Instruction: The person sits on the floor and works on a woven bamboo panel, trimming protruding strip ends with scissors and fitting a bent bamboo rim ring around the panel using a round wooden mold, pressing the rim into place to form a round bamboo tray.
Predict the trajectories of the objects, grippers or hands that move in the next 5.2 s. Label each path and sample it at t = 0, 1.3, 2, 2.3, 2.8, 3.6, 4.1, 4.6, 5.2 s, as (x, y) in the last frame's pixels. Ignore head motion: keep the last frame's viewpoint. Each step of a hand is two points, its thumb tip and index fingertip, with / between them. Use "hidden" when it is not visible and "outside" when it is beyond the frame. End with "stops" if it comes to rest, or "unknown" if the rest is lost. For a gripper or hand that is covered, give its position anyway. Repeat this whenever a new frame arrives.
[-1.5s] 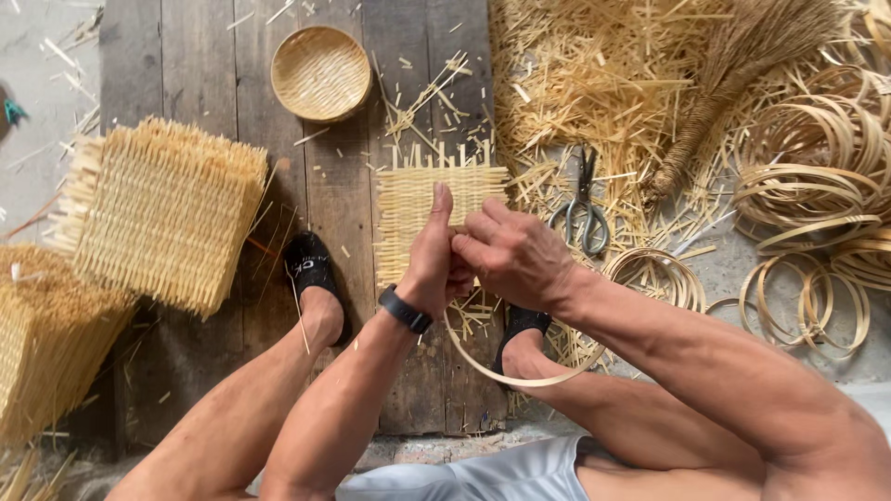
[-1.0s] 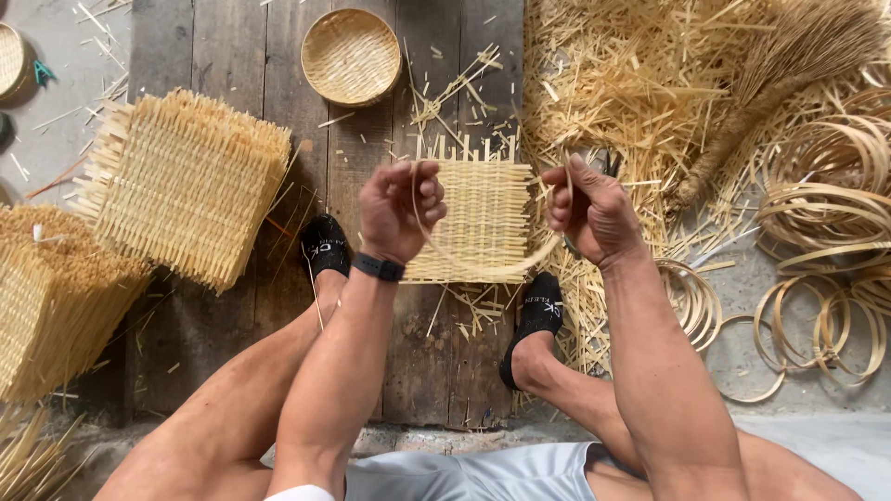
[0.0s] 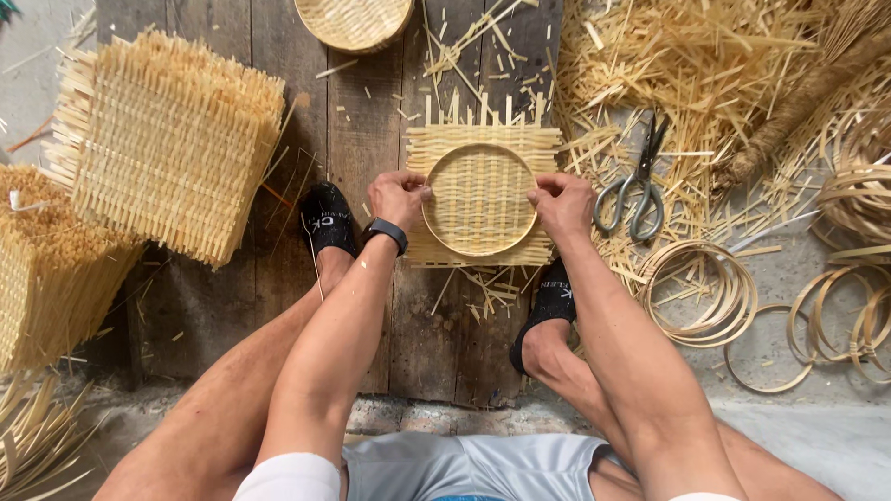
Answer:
woven bamboo panel (shaped into a tray): (480, 192) (480, 192) (504, 183) (491, 200) (483, 205) (494, 200) (492, 208) (488, 209) (499, 219)
bamboo rim ring: (480, 199) (483, 201) (499, 200) (491, 203) (483, 205) (488, 204) (487, 211) (485, 209) (498, 219)
round dark wooden mold: hidden hidden hidden hidden hidden (488, 204) (489, 213) (487, 209) (499, 222)
large metal scissors: (639, 181) (639, 181) (639, 181) (639, 181) (639, 181) (633, 183) (620, 228) (582, 230) (557, 208)
left hand: (429, 185)/(424, 175) (428, 184)/(424, 177) (489, 146)/(491, 143) (486, 147)/(482, 145) (498, 170)/(482, 150) (529, 228)/(489, 172) (501, 251)/(518, 188) (502, 243)/(489, 180) (499, 258)/(508, 194)
right hand: (532, 191)/(536, 178) (530, 188)/(540, 179) (464, 241)/(460, 192) (494, 143)/(491, 139) (596, 119)/(584, 121) (612, 223)/(645, 205) (592, 246)/(593, 249) (569, 252)/(598, 250) (579, 218)/(603, 218)

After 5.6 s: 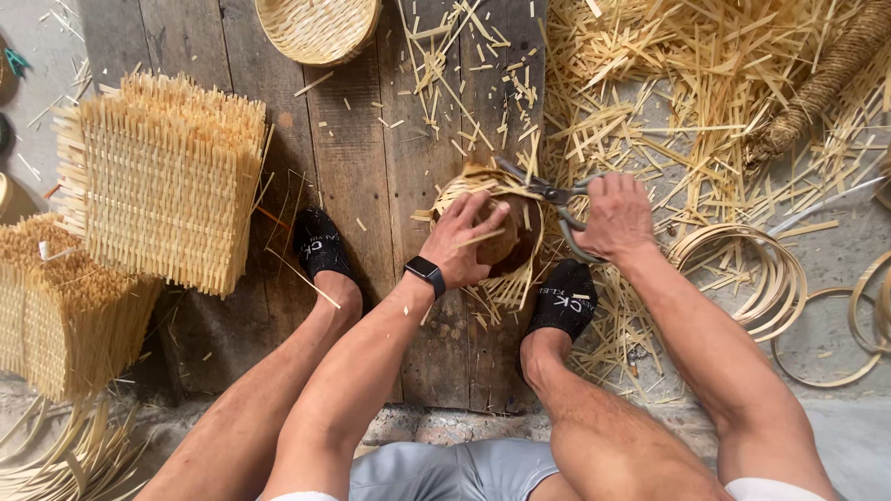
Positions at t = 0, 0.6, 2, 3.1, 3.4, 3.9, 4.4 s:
woven bamboo panel (shaped into a tray): (487, 223) (491, 220) (481, 220) (479, 222) (481, 228) (478, 230) (472, 236)
round dark wooden mold: (491, 230) (494, 225) (483, 222) (479, 225) (482, 229) (479, 231) (473, 238)
left hand: (484, 264)/(507, 203) (503, 255)/(488, 191) (496, 255)/(488, 191) (496, 262)/(501, 196) (483, 275)/(515, 214) (494, 274)/(509, 211) (468, 286)/(511, 235)
right hand: (573, 210)/(604, 200) (588, 217)/(610, 203) (577, 208)/(612, 207) (583, 197)/(599, 193) (574, 200)/(595, 195) (595, 204)/(597, 201) (572, 206)/(593, 205)

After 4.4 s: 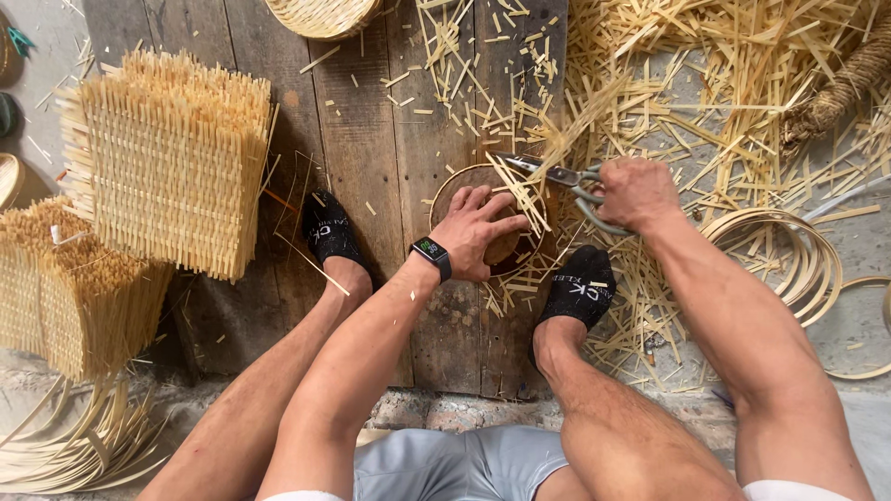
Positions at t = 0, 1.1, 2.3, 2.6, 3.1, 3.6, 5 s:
woven bamboo panel (shaped into a tray): (486, 220) (488, 225) (499, 226) (492, 209) (514, 190) (454, 153) hidden
bamboo rim ring: (486, 220) (488, 225) (499, 226) (492, 209) (514, 194) (454, 153) hidden
round dark wooden mold: (487, 223) (484, 231) (496, 227) (490, 210) (522, 210) (582, 217) (608, 245)
large metal scissors: (574, 180) (681, 142) stops
left hand: (481, 272)/(528, 220) (498, 167)/(485, 161) (451, 209)/(450, 212) (471, 242)/(474, 241) (482, 235)/(480, 204) (390, 110)/(409, 115) (551, 177)/(555, 187)
right hand: (592, 189)/(615, 187) (537, 229)/(548, 224) (545, 235)/(550, 231) (534, 238)/(533, 241) (519, 230)/(557, 189) (627, 232)/(594, 203) (657, 243)/(623, 225)

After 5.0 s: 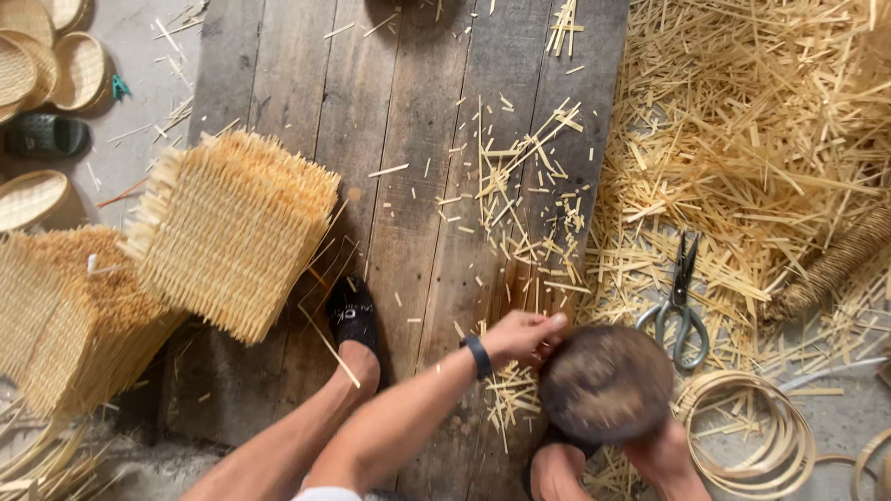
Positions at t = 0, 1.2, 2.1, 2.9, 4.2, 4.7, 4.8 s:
round dark wooden mold: (606, 384) (509, 305) hidden hidden hidden hidden hidden
square woven bamboo panel: hidden (341, 213) (516, 302) (495, 313) (514, 325) stops
square woven bamboo panel: hidden (315, 229) (342, 212) stops
left hand: (565, 315)/(565, 322) (351, 277)/(352, 271) (481, 365)/(506, 363) (453, 316)/(443, 307) (514, 358)/(510, 337) (577, 443)/(572, 449) (531, 390)/(538, 442)
right hand: (650, 392)/(620, 368) (565, 348)/(555, 342) (603, 336)/(577, 336) (592, 350)/(604, 339) outside (607, 479)/(631, 473) (557, 471)/(570, 462)

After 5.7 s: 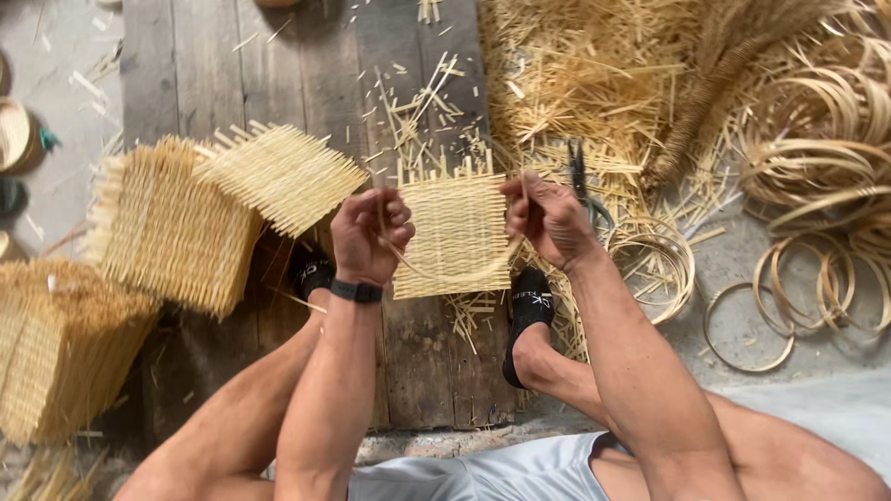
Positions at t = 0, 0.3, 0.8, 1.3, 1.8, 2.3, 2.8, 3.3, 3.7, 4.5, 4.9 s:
square woven bamboo panel: (450, 234) (450, 234) (450, 234) (450, 234) (450, 234) (450, 234) (447, 190) (443, 210) (442, 218) (444, 228) (444, 229)
bamboo rim ring: (452, 234) (461, 243) (448, 230) (449, 241) (449, 241) (456, 230) (455, 214) (451, 231) (456, 231) (455, 238) (450, 235)
left hand: (368, 188)/(389, 192) (404, 185)/(390, 215) (397, 219)/(393, 213) (405, 240)/(395, 230) (404, 236)/(398, 231) (410, 227)/(403, 219) (458, 178)/(456, 169) (451, 179)/(457, 180) (448, 173)/(449, 183) (439, 174)/(441, 204) (457, 207)/(440, 206)
right hand: (534, 171)/(509, 191) (504, 181)/(528, 213) (495, 216)/(500, 210) (490, 227)/(494, 223) (489, 223)/(494, 218) (483, 210)/(492, 203) (428, 276)/(413, 218) (437, 214)/(437, 186) (450, 170)/(457, 182) (446, 165)/(458, 187) (531, 167)/(544, 175)

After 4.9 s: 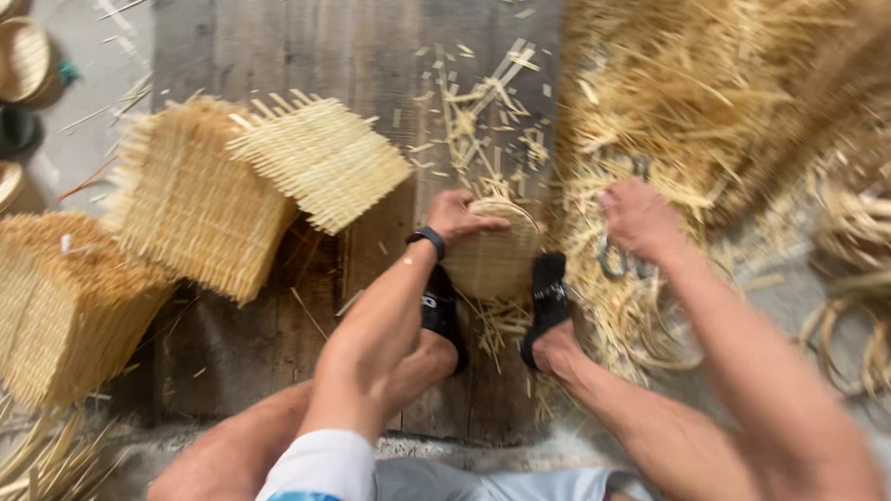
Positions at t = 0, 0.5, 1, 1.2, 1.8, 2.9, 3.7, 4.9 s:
round dark wooden mold: hidden (490, 245) (491, 243) (501, 255) (493, 250) (502, 262) (506, 266) (498, 268)
large metal scissors: (629, 230) (631, 222) (628, 251) (623, 272) (581, 271) (553, 248) (554, 246) (546, 250)
square woven bamboo panel: (493, 250) (506, 248) (507, 228) (513, 243) (497, 241) (517, 250) stops
bamboo rim ring: (493, 250) (490, 248) (491, 243) (501, 255) (493, 250) (502, 262) (506, 265) (499, 266)
left hand: (506, 224)/(486, 215) (478, 297)/(483, 276) (516, 272)/(492, 208) (518, 292)/(531, 226) (512, 286)/(502, 225) (502, 294)/(521, 235) (500, 299)/(512, 237) (512, 293)/(498, 238)
right hand: (598, 194)/(607, 202) (599, 251)/(627, 227) (614, 269)/(609, 265) (599, 284)/(608, 297) (563, 287)/(586, 295) (567, 262)/(602, 259) (568, 255)/(603, 251) (569, 272)/(593, 257)

